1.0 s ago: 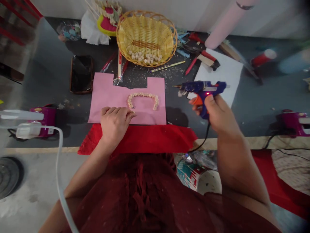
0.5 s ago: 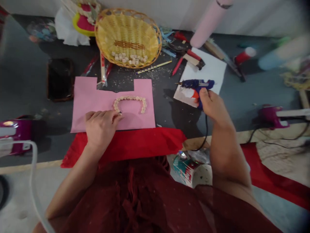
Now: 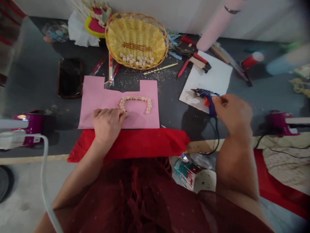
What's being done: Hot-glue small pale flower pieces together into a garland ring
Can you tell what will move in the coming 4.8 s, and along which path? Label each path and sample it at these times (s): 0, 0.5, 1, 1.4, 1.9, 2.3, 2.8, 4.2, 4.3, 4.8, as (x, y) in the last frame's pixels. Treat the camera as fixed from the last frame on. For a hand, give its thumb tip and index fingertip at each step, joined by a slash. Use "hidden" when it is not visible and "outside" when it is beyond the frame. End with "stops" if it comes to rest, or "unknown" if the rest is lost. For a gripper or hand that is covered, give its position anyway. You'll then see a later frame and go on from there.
small pale flower piece: (126, 113) (120, 118) (125, 113) (125, 112) (126, 112) (126, 112) (125, 111) stops
left hand: (128, 114)/(121, 116) (120, 122)/(118, 119) (111, 118)/(118, 112) (115, 111)/(122, 106) (117, 113)/(122, 102) (117, 113)/(122, 103) (116, 112)/(123, 105) (114, 114)/(123, 110) stops
right hand: (214, 100)/(216, 102) (144, 118)/(143, 114) (125, 116)/(128, 113) (127, 115)/(129, 114) (127, 116)/(128, 113) (128, 115)/(128, 114) (128, 115)/(130, 114) (127, 114)/(128, 114) (127, 116)/(128, 114) (131, 121)/(125, 115)

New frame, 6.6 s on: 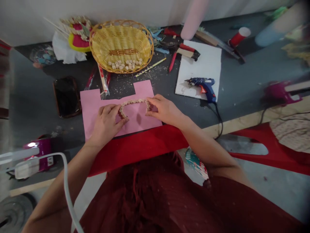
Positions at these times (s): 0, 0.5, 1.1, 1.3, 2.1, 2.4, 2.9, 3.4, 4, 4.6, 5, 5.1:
left hand: (127, 118)/(122, 106) (127, 118)/(123, 106) (125, 118)/(122, 105) (125, 118)/(122, 105) (125, 117)/(123, 106) (125, 117)/(122, 103) (108, 112)/(109, 103) (108, 114)/(112, 106) (120, 119)/(119, 107) stops
right hand: (146, 114)/(145, 102) (146, 114)/(145, 101) (150, 113)/(147, 104) (148, 113)/(146, 104) (149, 112)/(146, 101) (149, 83)/(143, 79) (135, 59)/(128, 59) (127, 63)/(125, 65) (130, 117)/(132, 115) (129, 121)/(133, 119) stops

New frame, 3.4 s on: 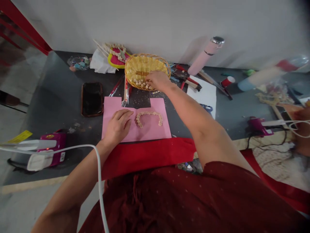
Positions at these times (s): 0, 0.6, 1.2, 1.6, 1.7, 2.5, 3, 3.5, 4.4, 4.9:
left hand: (130, 119)/(134, 113) (137, 126)/(139, 115) (137, 127)/(139, 115) (138, 127)/(139, 115) (137, 127)/(139, 115) (137, 126)/(140, 117) (139, 127)/(142, 127) (139, 127)/(142, 127) (139, 126)/(141, 124) (149, 131)/(151, 127)
right hand: (148, 82)/(145, 83) (148, 125)/(149, 124) (145, 129)/(147, 128) (145, 129)/(146, 128) (146, 129)/(147, 128) (145, 130)/(147, 128) (145, 128)/(147, 127) (145, 128)/(146, 127) (165, 131)/(164, 131) (162, 131)/(162, 129)

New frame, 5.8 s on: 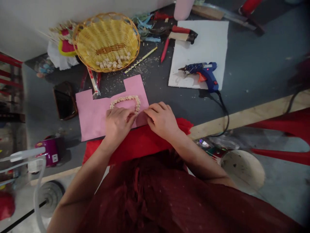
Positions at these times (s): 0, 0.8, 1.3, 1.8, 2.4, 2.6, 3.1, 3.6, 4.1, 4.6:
right hand: (148, 116)/(144, 113) (147, 117)/(145, 114) (147, 116)/(145, 114) (147, 117)/(144, 114) (147, 117)/(144, 114) (147, 117)/(145, 114) (147, 117)/(144, 114) (147, 117)/(145, 114) (147, 116)/(144, 114) (161, 108)/(158, 103)

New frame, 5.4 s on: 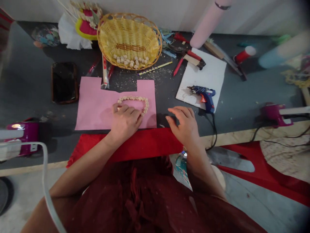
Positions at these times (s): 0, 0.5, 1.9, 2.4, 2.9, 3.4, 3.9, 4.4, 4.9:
left hand: (140, 115)/(140, 117) (140, 114)/(139, 117) (123, 111)/(127, 107) (110, 133)/(112, 120) (114, 131)/(119, 122) (145, 115)/(153, 109) (148, 114)/(144, 113) (148, 111)/(147, 113) (148, 112)/(145, 114)
right hand: (168, 117)/(168, 110) (204, 107)/(210, 102) (200, 111)/(202, 104) (152, 135)/(149, 131) (159, 123)/(154, 119) (157, 117)/(153, 115) stops

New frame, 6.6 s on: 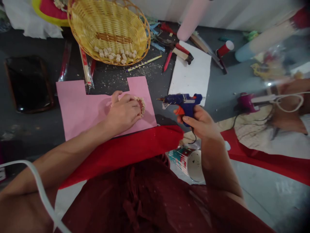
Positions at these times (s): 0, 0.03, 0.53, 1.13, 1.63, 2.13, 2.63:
blue hot glue gun: (185, 102) (183, 103) (168, 112) (166, 111) (170, 110) (194, 88) (191, 92)
right hand: (182, 116)/(181, 111) (181, 117)/(179, 113) (170, 122)/(167, 117) (168, 121)/(164, 114) (172, 121)/(171, 117) (195, 93)/(194, 101) (156, 100)/(148, 95)

